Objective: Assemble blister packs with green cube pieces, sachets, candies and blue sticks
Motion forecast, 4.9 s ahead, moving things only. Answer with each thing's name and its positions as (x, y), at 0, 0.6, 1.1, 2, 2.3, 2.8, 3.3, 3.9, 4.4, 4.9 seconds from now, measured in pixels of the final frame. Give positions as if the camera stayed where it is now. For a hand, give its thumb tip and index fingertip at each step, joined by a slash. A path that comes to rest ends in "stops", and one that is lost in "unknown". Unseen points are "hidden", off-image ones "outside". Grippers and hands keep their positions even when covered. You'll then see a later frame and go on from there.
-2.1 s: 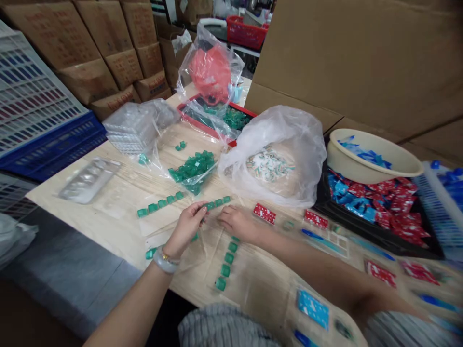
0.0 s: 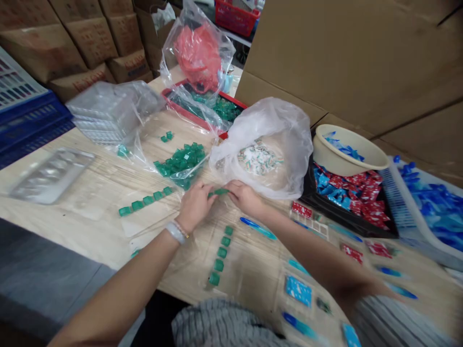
green cube piece: (211, 195) (213, 197) (198, 206) hidden hidden hidden hidden hidden hidden hidden
left hand: (218, 196)/(217, 194) (215, 202)/(218, 193) (200, 222)/(201, 220) (208, 216)/(207, 218) (209, 218)/(207, 221) (209, 219)/(207, 220) (205, 218)/(204, 223) (199, 215)/(200, 219) (179, 216)/(180, 207) (139, 202)/(142, 194)
right hand: (230, 194)/(222, 194) (231, 197)/(226, 192) (261, 239)/(256, 229) (217, 227)/(219, 213) (217, 218)/(215, 212) (218, 220)/(215, 222) (213, 216)/(213, 216) (210, 218)/(217, 215) (218, 136)/(209, 137) (189, 88)/(190, 96)

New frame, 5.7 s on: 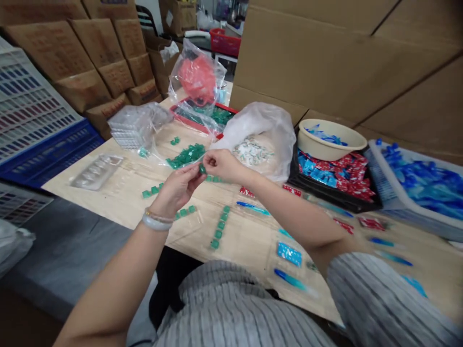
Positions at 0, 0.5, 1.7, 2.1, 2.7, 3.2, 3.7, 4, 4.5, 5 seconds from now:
green cube piece: (203, 169) (171, 160) (121, 161) (124, 162) (122, 165) (134, 168) stops
green cube piece: hidden hidden hidden hidden hidden hidden hidden hidden (175, 135) (161, 149)
left hand: (200, 169)/(202, 164) (167, 153)/(170, 157) (116, 159)/(120, 161) (119, 162)/(121, 164) (114, 160)/(118, 165) (127, 167)/(128, 168) (118, 163)/(122, 166) (152, 114)/(155, 120) (174, 137)/(176, 138) (156, 150)/(165, 148)
right hand: (206, 169)/(206, 171) (174, 154)/(173, 154) (118, 159)/(119, 157) (121, 166)/(118, 162) (123, 164)/(126, 162) (139, 168)/(137, 170) (133, 171)/(134, 169) (150, 157)/(151, 157) (180, 136)/(176, 135) (161, 149)/(162, 145)

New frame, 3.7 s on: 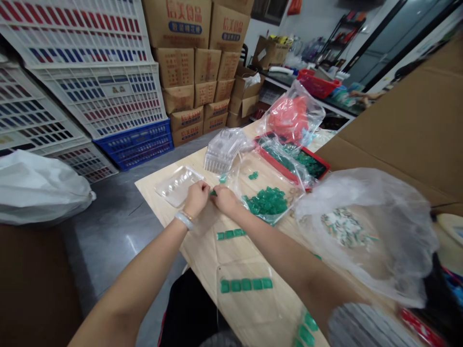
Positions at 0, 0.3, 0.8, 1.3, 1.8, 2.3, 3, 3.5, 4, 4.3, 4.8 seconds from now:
green cube piece: hidden hidden (259, 171) (254, 191) (247, 206) (222, 214) (211, 202) (214, 198) stops
green cube piece: hidden hidden hidden hidden hidden hidden hidden (220, 209) (219, 217) (220, 212) (210, 215)
left hand: (209, 188)/(211, 191) (270, 155)/(267, 159) (262, 173)/(261, 174) (252, 190)/(260, 189) (247, 206)/(251, 204) (228, 216)/(225, 221) (201, 198)/(203, 207) (220, 210)/(223, 203) (220, 216)/(223, 211) (224, 212)/(222, 210) (209, 213)/(208, 224)
right hand: (214, 198)/(214, 194) (241, 193)/(239, 191) (268, 174)/(263, 171) (262, 193)/(264, 189) (251, 210)/(253, 208) (228, 219)/(223, 212) (213, 204)/(208, 199) (219, 214)/(221, 214) (224, 218)/(220, 220) (223, 212)/(220, 208) (211, 214)/(209, 211)

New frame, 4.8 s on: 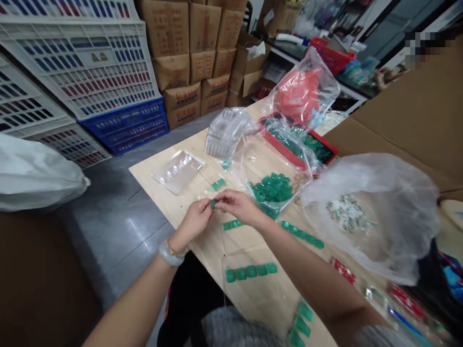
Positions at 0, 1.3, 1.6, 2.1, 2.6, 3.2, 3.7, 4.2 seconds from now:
green cube piece: (213, 203) hidden (207, 189) stops
left hand: (212, 201)/(212, 213) (329, 130)/(325, 133) (276, 181)/(273, 181) (278, 186)/(276, 183) (281, 178)/(285, 174) (285, 181)/(280, 182) (283, 181)/(276, 182) (270, 180)/(272, 178)
right hand: (215, 203)/(212, 199) (296, 177)/(286, 171) (281, 179)/(278, 176) (291, 184)/(287, 178) (284, 182)/(279, 172) (282, 180)/(275, 180) (282, 174)/(273, 173) (285, 174)/(286, 175)

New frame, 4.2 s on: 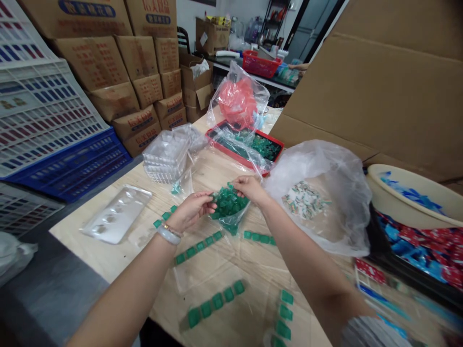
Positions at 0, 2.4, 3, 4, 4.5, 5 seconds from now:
green cube piece: hidden (238, 184) (190, 235) (138, 245) (150, 241) (140, 242)
left hand: (214, 199)/(216, 195) (240, 189)/(239, 186) (193, 234)/(200, 239) (136, 249)/(143, 239) (146, 239)/(152, 236) (127, 254)/(132, 253)

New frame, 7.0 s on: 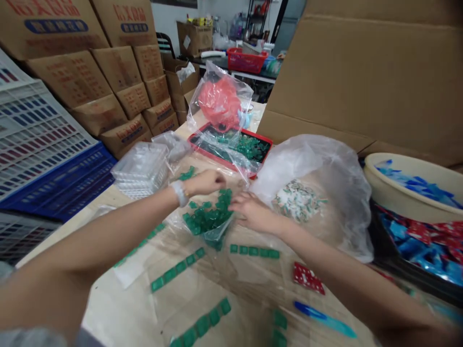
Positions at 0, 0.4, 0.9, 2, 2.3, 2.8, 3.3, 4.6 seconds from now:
clear plastic bag of green cubes: (208, 209) (204, 197) (202, 188) (198, 193) (196, 191) (199, 194) (196, 195) (195, 226)
left hand: (227, 184)/(227, 187) (212, 215)/(207, 216) (205, 175)/(203, 185) (213, 223)/(209, 216) (200, 178)/(200, 179) (198, 172)/(200, 167) (187, 213)/(193, 209) outside
right hand: (235, 219)/(228, 212) (222, 202)/(222, 203) (228, 195)/(228, 195) (226, 219)/(227, 223) (213, 180)/(214, 181) (218, 202)/(220, 204) (229, 198)/(231, 205) outside

